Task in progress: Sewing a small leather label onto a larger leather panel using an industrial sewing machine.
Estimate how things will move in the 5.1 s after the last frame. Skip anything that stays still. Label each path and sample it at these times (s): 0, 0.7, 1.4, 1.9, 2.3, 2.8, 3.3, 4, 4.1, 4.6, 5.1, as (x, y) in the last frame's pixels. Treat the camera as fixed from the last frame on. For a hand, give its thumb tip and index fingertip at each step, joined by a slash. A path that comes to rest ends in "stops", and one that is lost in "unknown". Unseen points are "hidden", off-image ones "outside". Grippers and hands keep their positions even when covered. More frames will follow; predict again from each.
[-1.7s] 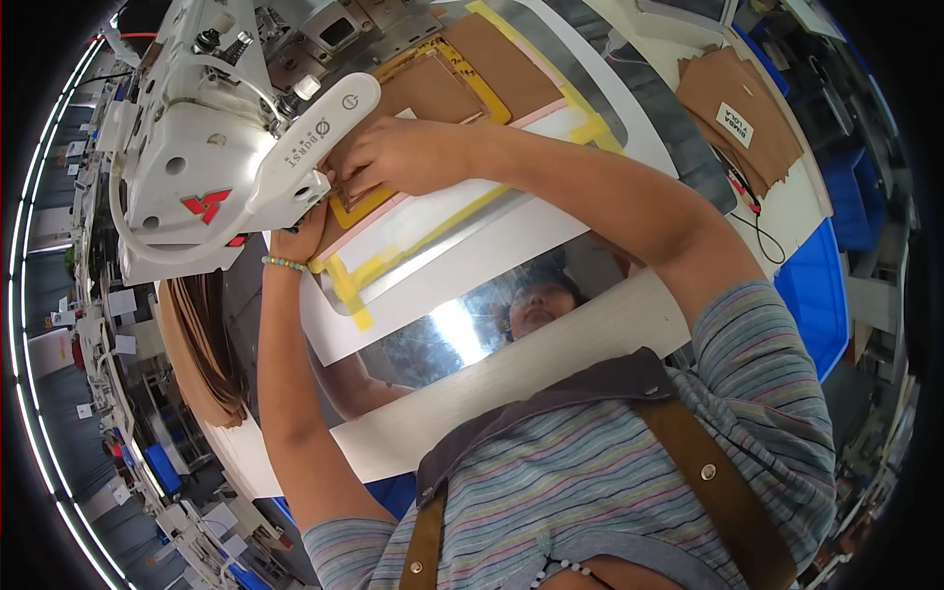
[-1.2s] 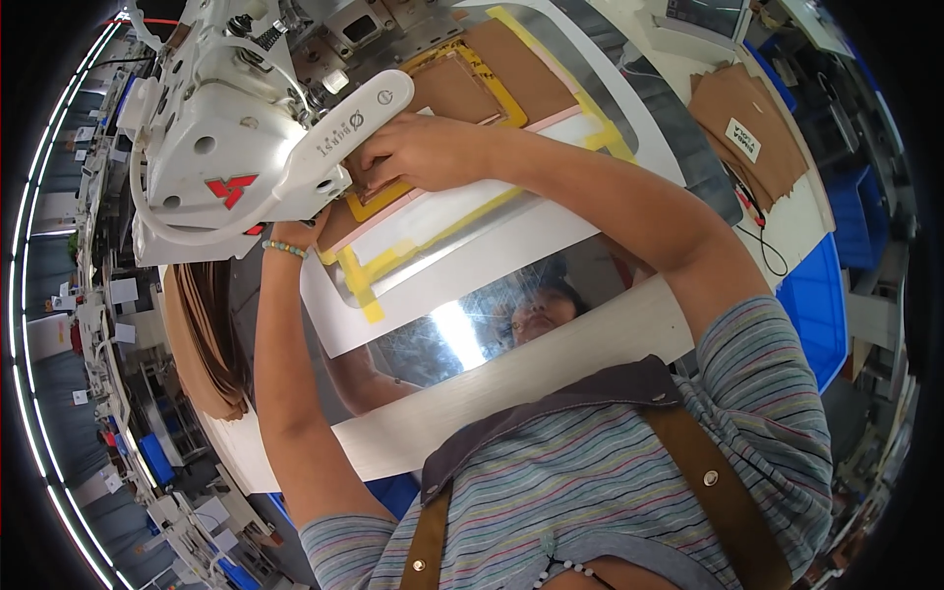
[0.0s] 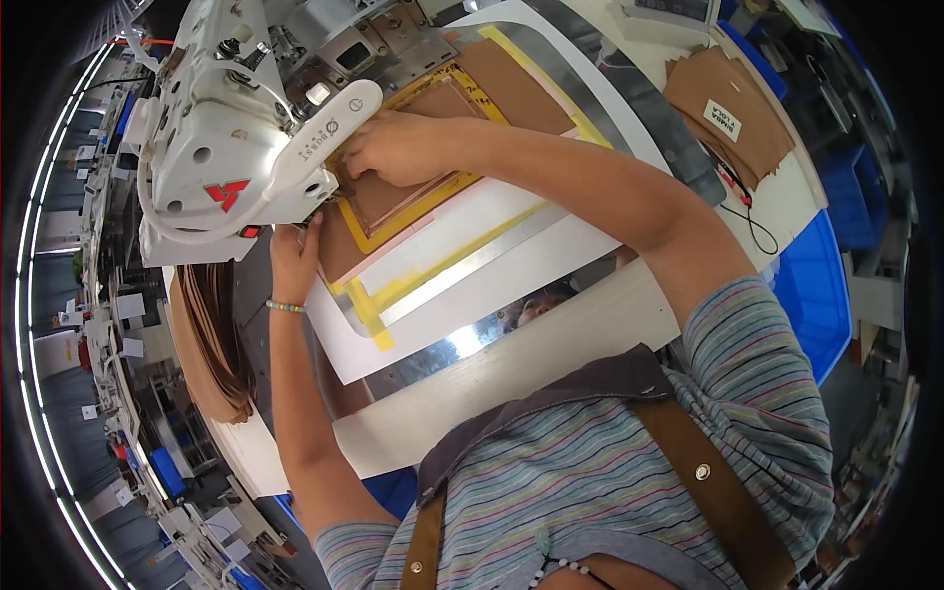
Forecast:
large brown leather panel: (431, 115) (408, 184) (433, 172) (422, 173) (408, 179) (358, 212) (331, 231) (336, 243) (342, 241) (334, 238) (328, 225)
small brown leather piece with white label: (410, 165) (430, 184) (438, 186) (431, 189) (411, 200) (381, 224) (351, 245) (332, 262) (331, 259) (329, 257) (322, 243)
left hand: (315, 224)/(313, 208) (366, 255)/(371, 227) (400, 247)/(398, 204) (411, 245)/(403, 203) (424, 240)/(419, 202) (420, 235)/(410, 197) (389, 230)/(386, 198) (321, 289)/(318, 258) (339, 291)/(333, 257) (386, 297)/(381, 252) (376, 278)/(374, 236)
right hand: (379, 171)/(359, 177) (440, 172)/(422, 169) (506, 145)/(475, 131) (498, 151)/(473, 137) (474, 164)/(452, 151) (441, 189)/(421, 174) (423, 207)/(402, 185) (432, 257)/(403, 257) (432, 258)/(403, 260) (438, 258)/(401, 257) (482, 545)/(413, 560)

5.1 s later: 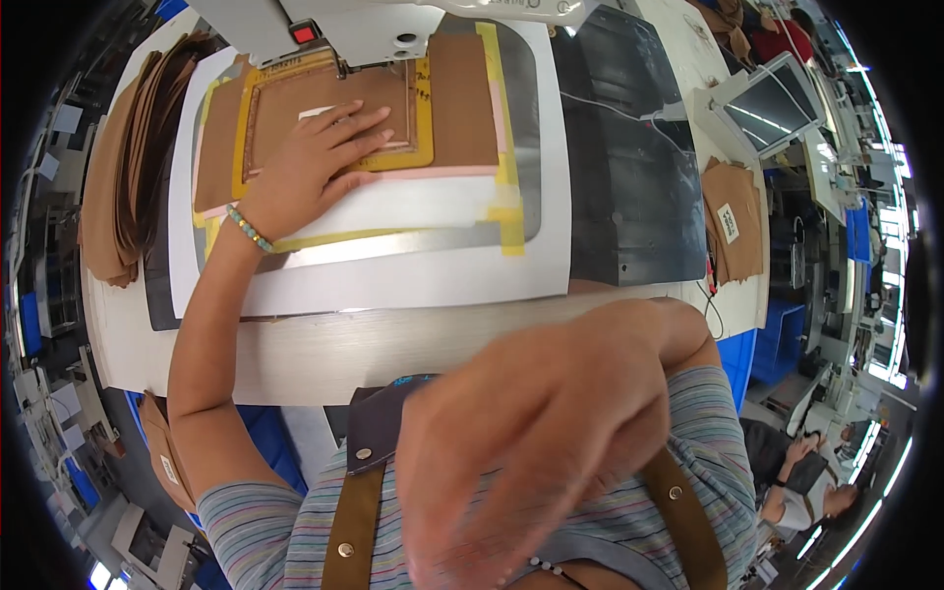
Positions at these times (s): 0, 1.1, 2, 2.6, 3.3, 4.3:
large brown leather panel: (347, 94) (363, 73) (383, 78) (460, 67) (163, 437) (171, 467)
small brown leather piece with white label: (327, 109) (332, 69) (369, 74) (482, 57) (172, 451) (178, 486)
left hand: (359, 177)/(385, 133) (251, 92)/(257, 66) (254, 105)/(241, 121) (365, 63)/(357, 65) (177, 517)/(179, 521) (440, 162)/(452, 129)
right hand: (565, 532)/(465, 564) (487, 206)/(459, 158) (423, 139)/(424, 114) (558, 114)/(561, 109) (588, 94)/(591, 97) (532, 162)/(531, 141)

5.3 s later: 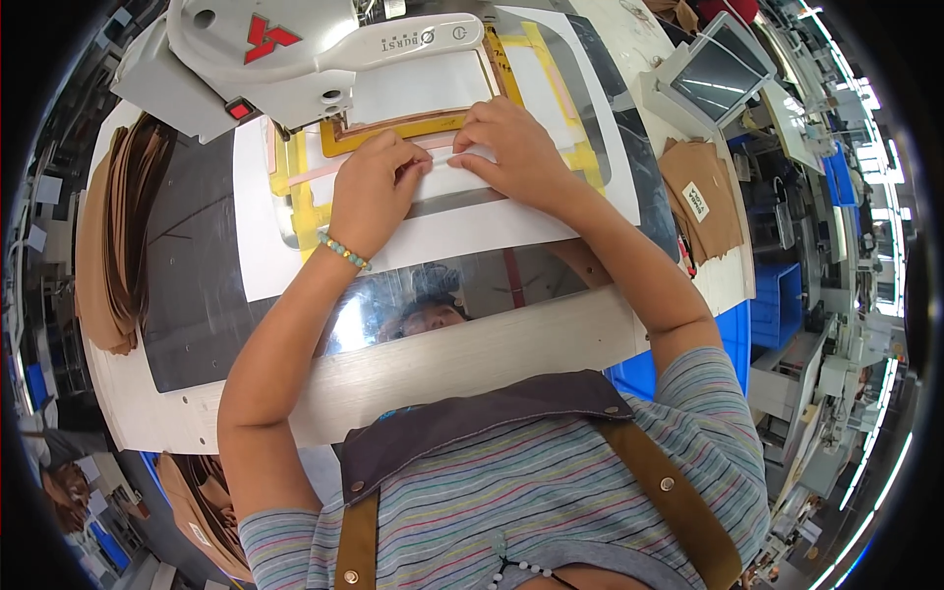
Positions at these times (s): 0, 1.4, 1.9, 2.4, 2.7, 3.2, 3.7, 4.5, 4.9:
large brown leather panel: hidden hidden hidden hidden (96, 235) (91, 251) (95, 241) (204, 205) (277, 156)
left hand: (422, 168)/(419, 167) (356, 196)/(328, 150) (349, 198)/(329, 154) (351, 198)/(329, 153) (354, 195)/(336, 153) (112, 207)/(109, 217) (99, 216)/(101, 226) (183, 318)/(179, 303) (199, 264)/(201, 242)
right hand: (456, 163)/(456, 149) (402, 92)/(393, 88) (486, 101)/(480, 105) (464, 54)/(458, 59) (350, 121)/(353, 126) (517, 95)/(494, 91) (504, 102)/(489, 100) (325, 199)/(319, 196) (425, 171)/(423, 166)

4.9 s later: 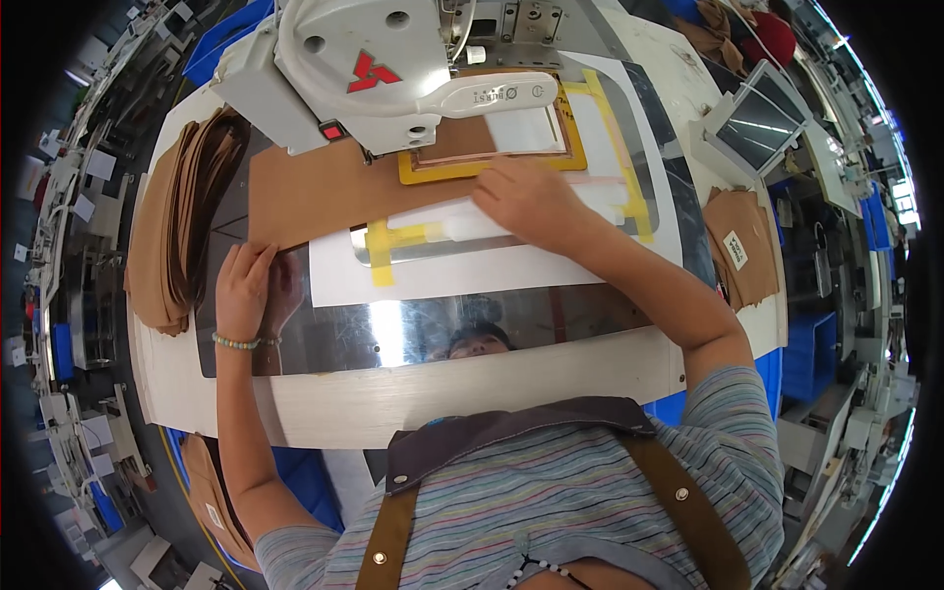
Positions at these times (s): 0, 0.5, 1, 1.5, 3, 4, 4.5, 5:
large brown leather panel: (361, 177) (515, 136) (525, 134) (503, 135) (516, 117) (513, 118) (521, 116) (498, 172)
small brown leather piece with white label: (739, 248) (739, 248) (739, 248) (739, 248) (502, 123) (504, 119) (478, 150) (477, 178)
left hand: (263, 264)/(268, 244) (353, 218)/(374, 189) (364, 222)/(365, 182) (349, 221)/(358, 189) (369, 151)/(378, 129) (356, 138)/(367, 118) (332, 153)/(337, 139) (351, 215)/(365, 198)
right hand: (491, 206)/(489, 201) (618, 189)/(614, 166) (601, 202)/(609, 172) (623, 188)/(633, 166) (453, 163)/(422, 162) (439, 161)/(413, 163) (435, 136)/(407, 128) (448, 162)/(419, 159)

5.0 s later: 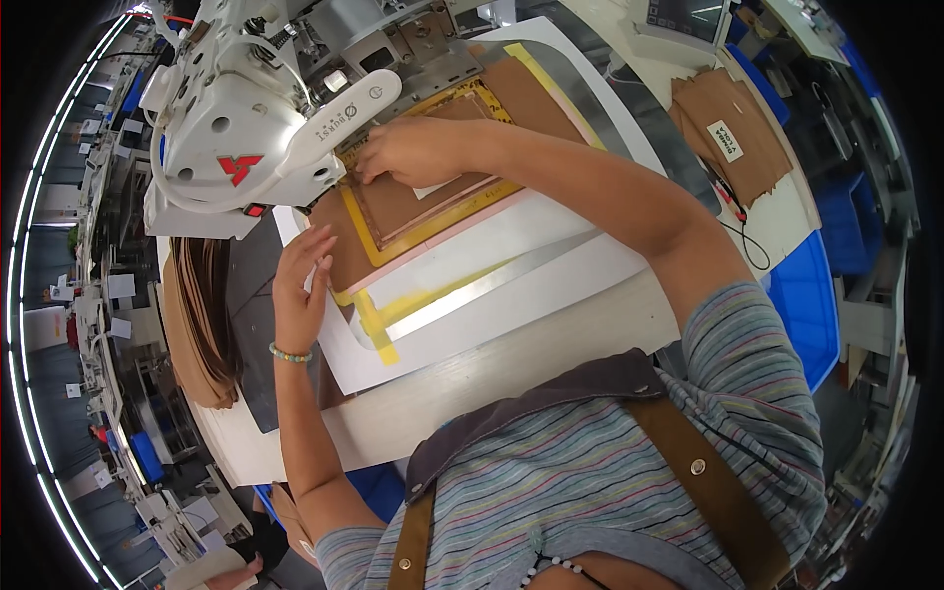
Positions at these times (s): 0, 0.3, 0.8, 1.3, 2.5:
large brown leather panel: (420, 170) (411, 178) (439, 162) (425, 169) (356, 206)
small brown leather piece with white label: (425, 176) (433, 182) (439, 180) (436, 184) (373, 221)
left hand: (326, 258)/(332, 238) (373, 243)/(380, 216) (389, 232)/(392, 191) (409, 227)/(409, 188) (416, 225)/(413, 188)
right hand: (394, 172)/(369, 181) (437, 168)/(412, 168) (511, 150)/(484, 128) (511, 145)/(484, 130) (448, 172)/(420, 165)

